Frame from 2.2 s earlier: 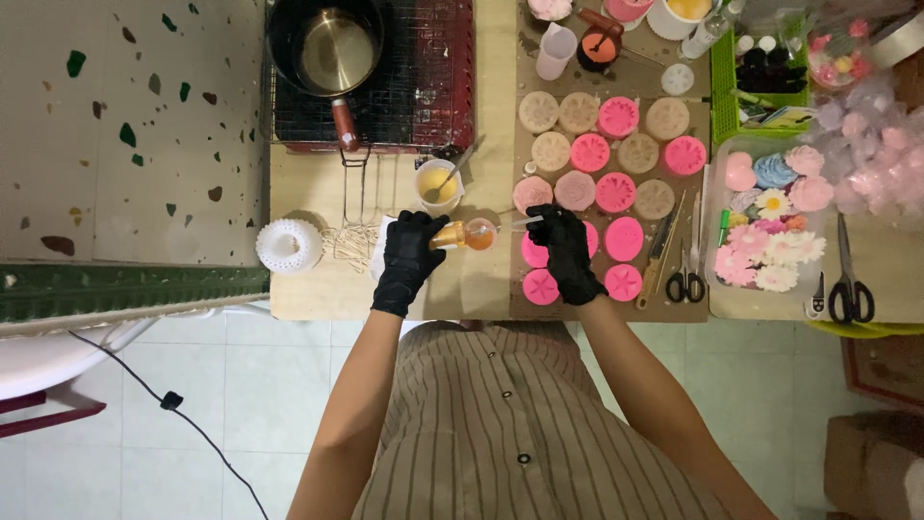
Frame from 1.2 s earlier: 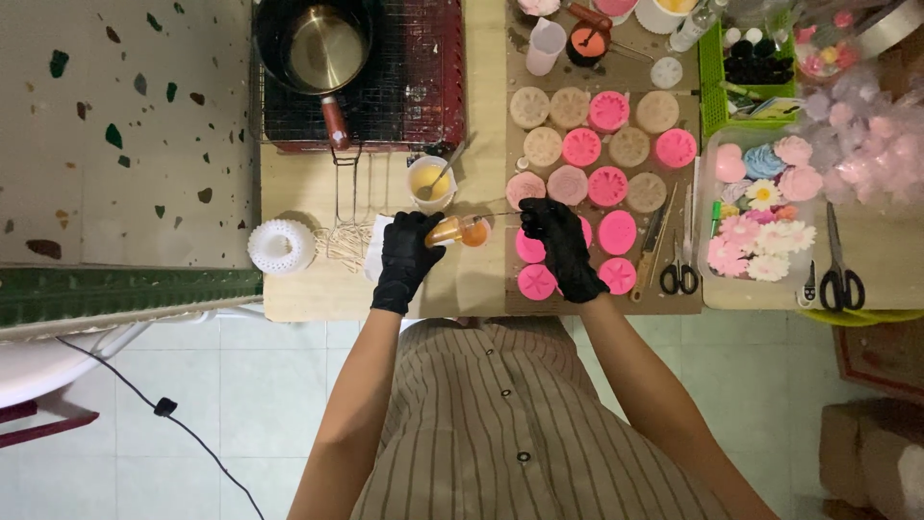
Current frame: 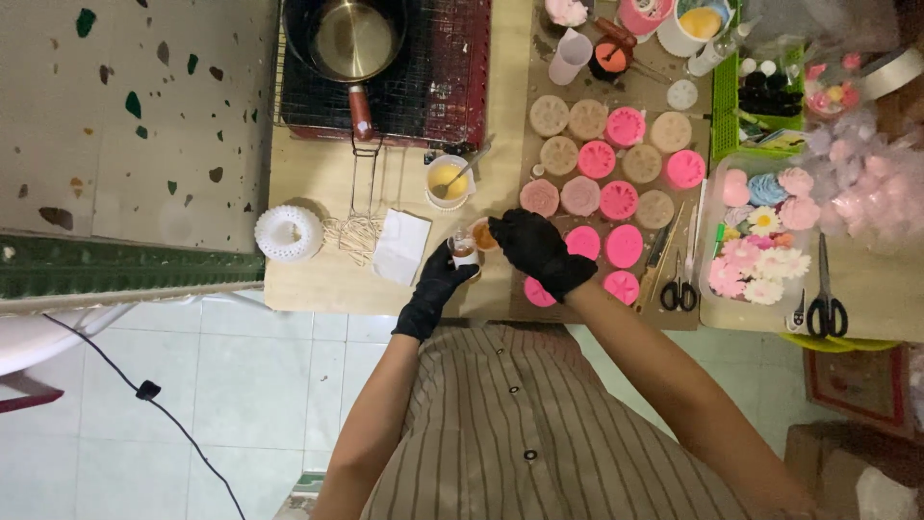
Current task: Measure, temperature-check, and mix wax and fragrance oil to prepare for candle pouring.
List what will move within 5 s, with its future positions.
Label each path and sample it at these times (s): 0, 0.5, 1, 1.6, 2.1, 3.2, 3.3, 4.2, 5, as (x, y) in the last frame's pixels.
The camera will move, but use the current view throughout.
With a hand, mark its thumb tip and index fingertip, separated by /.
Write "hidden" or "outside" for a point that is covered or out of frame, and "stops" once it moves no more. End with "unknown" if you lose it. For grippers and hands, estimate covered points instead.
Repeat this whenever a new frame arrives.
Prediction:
small clear bottle of amber oil: (463, 251) (462, 250) (464, 250) (464, 250) (464, 249) (462, 249) (462, 248) (431, 250) (411, 250)
left hand: (476, 268)/(463, 237) (475, 268)/(463, 238) (475, 268)/(463, 237) (475, 268)/(462, 237) (475, 268)/(461, 237) (476, 268)/(461, 238) (476, 267)/(461, 237) (446, 266)/(431, 236) (430, 269)/(413, 243)
right hand: (491, 226)/(506, 238) (503, 247)/(502, 238) (487, 243)/(492, 246) (486, 240)/(484, 239) (487, 237)/(498, 237) (485, 237)/(497, 237) (494, 241)/(501, 240) (495, 244)/(504, 243) (515, 219)/(520, 227)

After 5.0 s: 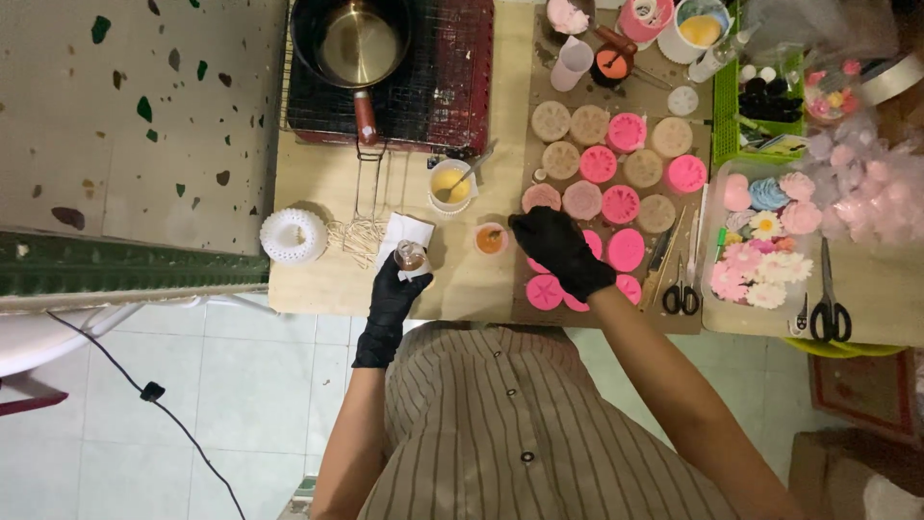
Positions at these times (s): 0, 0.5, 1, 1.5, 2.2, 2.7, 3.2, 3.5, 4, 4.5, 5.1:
small clear bottle of amber oil: (411, 259) (402, 249) (391, 243) (383, 233) (392, 205) (395, 193) (398, 169) (409, 166) (422, 166) (414, 152) (368, 147)
long metal spoon: (469, 170) (469, 170) (457, 176) hidden hidden (443, 157) (480, 161) (487, 168) (497, 162) (496, 163) (462, 172)
left hand: (430, 277)/(413, 251) (423, 269)/(400, 240) (415, 262)/(387, 233) (407, 252)/(381, 224) (416, 221)/(381, 194) (417, 212)/(387, 182) (412, 193)/(390, 154) (414, 193)/(401, 157) (412, 192)/(414, 149) (433, 178)/(407, 135) (403, 169)/(362, 136)
right hand: (513, 227)/(518, 235) (508, 250)/(510, 230) (465, 160)/(457, 151) (445, 178)/(446, 173) (435, 170)/(431, 166) (449, 179)/(449, 176) (520, 193)/(496, 168) (534, 205)/(504, 181) (559, 149)/(536, 153) (553, 151)/(532, 153) (472, 170)/(465, 164)

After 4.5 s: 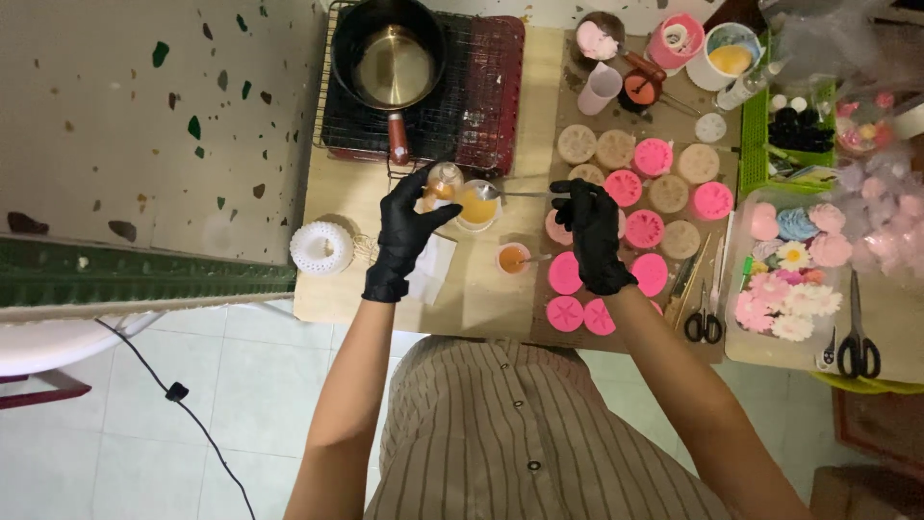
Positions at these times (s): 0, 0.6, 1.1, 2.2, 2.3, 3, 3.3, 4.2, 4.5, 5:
small clear bottle of amber oil: (443, 185) (400, 182) (299, 268) (537, 245) (570, 240) (775, 267) (805, 250) (709, 88) (703, 83) (703, 83)
long metal spoon: (520, 194) (485, 201) (501, 192) stops
small white bottle cap: (559, 198) (559, 198) hidden (603, 167) (636, 192) (819, 250) (824, 228) (730, 65) (718, 68) (718, 68)
left hand: (458, 208)/(436, 166) (431, 201)/(394, 167) (350, 278)/(310, 256) (530, 270)/(506, 228) (563, 267)/(543, 217) (713, 285)/(717, 230) (736, 288)/(725, 237) (540, 312)/(529, 299) (522, 299)/(489, 278) (537, 276)/(512, 248)
right hand: (577, 188)/(556, 188) (496, 201)/(489, 194) (513, 177)/(514, 144) (622, 164)/(611, 162) (656, 187)/(642, 177) (768, 263)/(785, 242) (773, 267)/(771, 235) (703, 79)/(716, 64) (640, 191)/(642, 163) (529, 270)/(522, 260)

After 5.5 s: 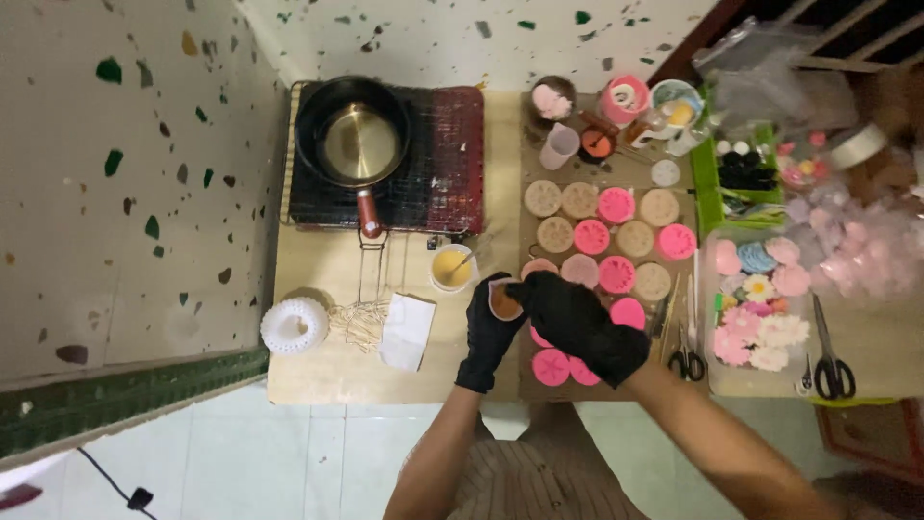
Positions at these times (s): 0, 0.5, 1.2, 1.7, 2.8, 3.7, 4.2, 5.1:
small plastic cup of orange wax: (505, 299) (548, 272) (564, 281) (572, 288) (571, 281) (568, 279) (569, 289) (560, 288)
left hand: (523, 305)/(513, 283) (576, 291)/(558, 247) (590, 298)/(575, 251) (596, 297)/(583, 248) (594, 301)/(579, 254) (596, 304)/(581, 255) (591, 304)/(578, 257) (581, 307)/(566, 264)
right hand: (530, 306)/(512, 293) (564, 282)/(559, 267) (584, 295)/(572, 270) (592, 295)/(580, 275) (589, 290)/(589, 279) (586, 302)/(578, 277) (592, 294)/(589, 285) (578, 303)/(565, 277)

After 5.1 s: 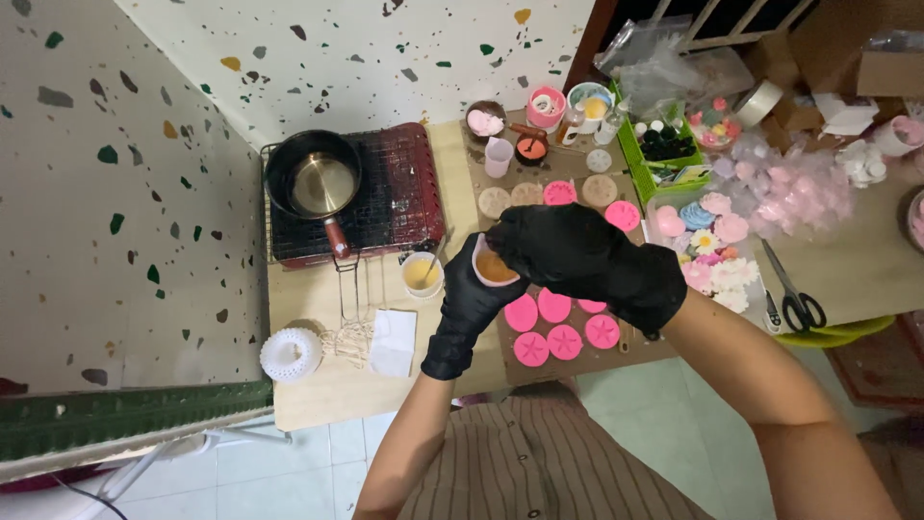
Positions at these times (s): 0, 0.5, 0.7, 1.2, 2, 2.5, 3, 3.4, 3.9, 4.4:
small plastic cup of orange wax: (495, 263) (477, 268) (473, 270) (474, 276) (470, 276) (478, 271) stops
left hand: (526, 281)/(505, 247) (517, 284)/(492, 250) (512, 286)/(486, 251) (507, 287)/(484, 249) (508, 288)/(483, 255) (511, 291)/(487, 254) (514, 287)/(490, 252) stops
right hand: (507, 269)/(495, 252) (493, 275)/(490, 265) (485, 277)/(480, 264) (481, 279)/(471, 269) (477, 280)/(473, 271) (490, 279)/(480, 264) stops

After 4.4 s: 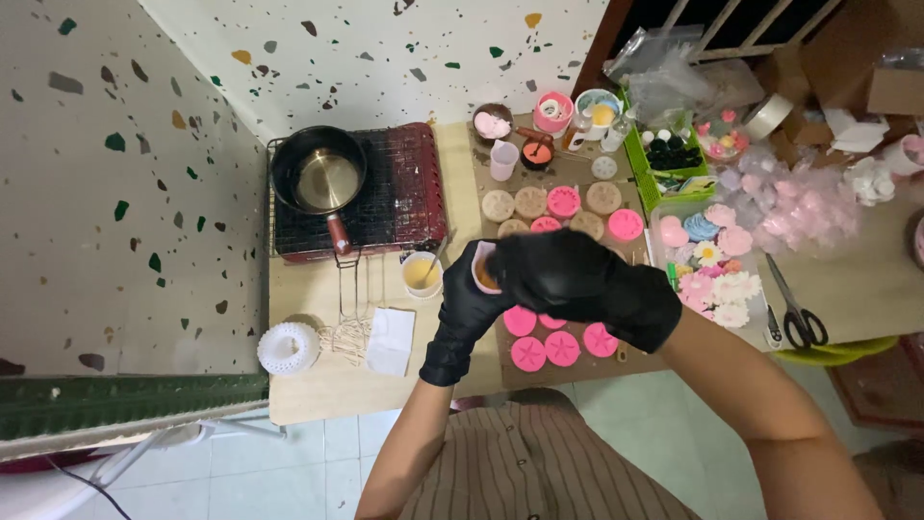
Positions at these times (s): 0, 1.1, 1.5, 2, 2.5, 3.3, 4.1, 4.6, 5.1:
small plastic cup of orange wax: (487, 269) (485, 269) (480, 272) (465, 280) (457, 279) (462, 282) (457, 288) (446, 299) (439, 305)
left hand: (525, 288)/(503, 251) (521, 286)/(503, 254) (512, 291)/(496, 255) (499, 292)/(479, 262) (494, 295)/(467, 263) (502, 297)/(468, 261) (498, 303)/(468, 269) (476, 301)/(446, 276) (470, 306)/(438, 280)
right hand: (505, 283)/(496, 268) (507, 288)/(497, 270) (500, 281)/(491, 276) (484, 288)/(470, 280) (463, 287)/(459, 277) (465, 290)/(465, 281) (476, 301)/(466, 295) (497, 288)/(474, 273) (511, 314)/(470, 287)

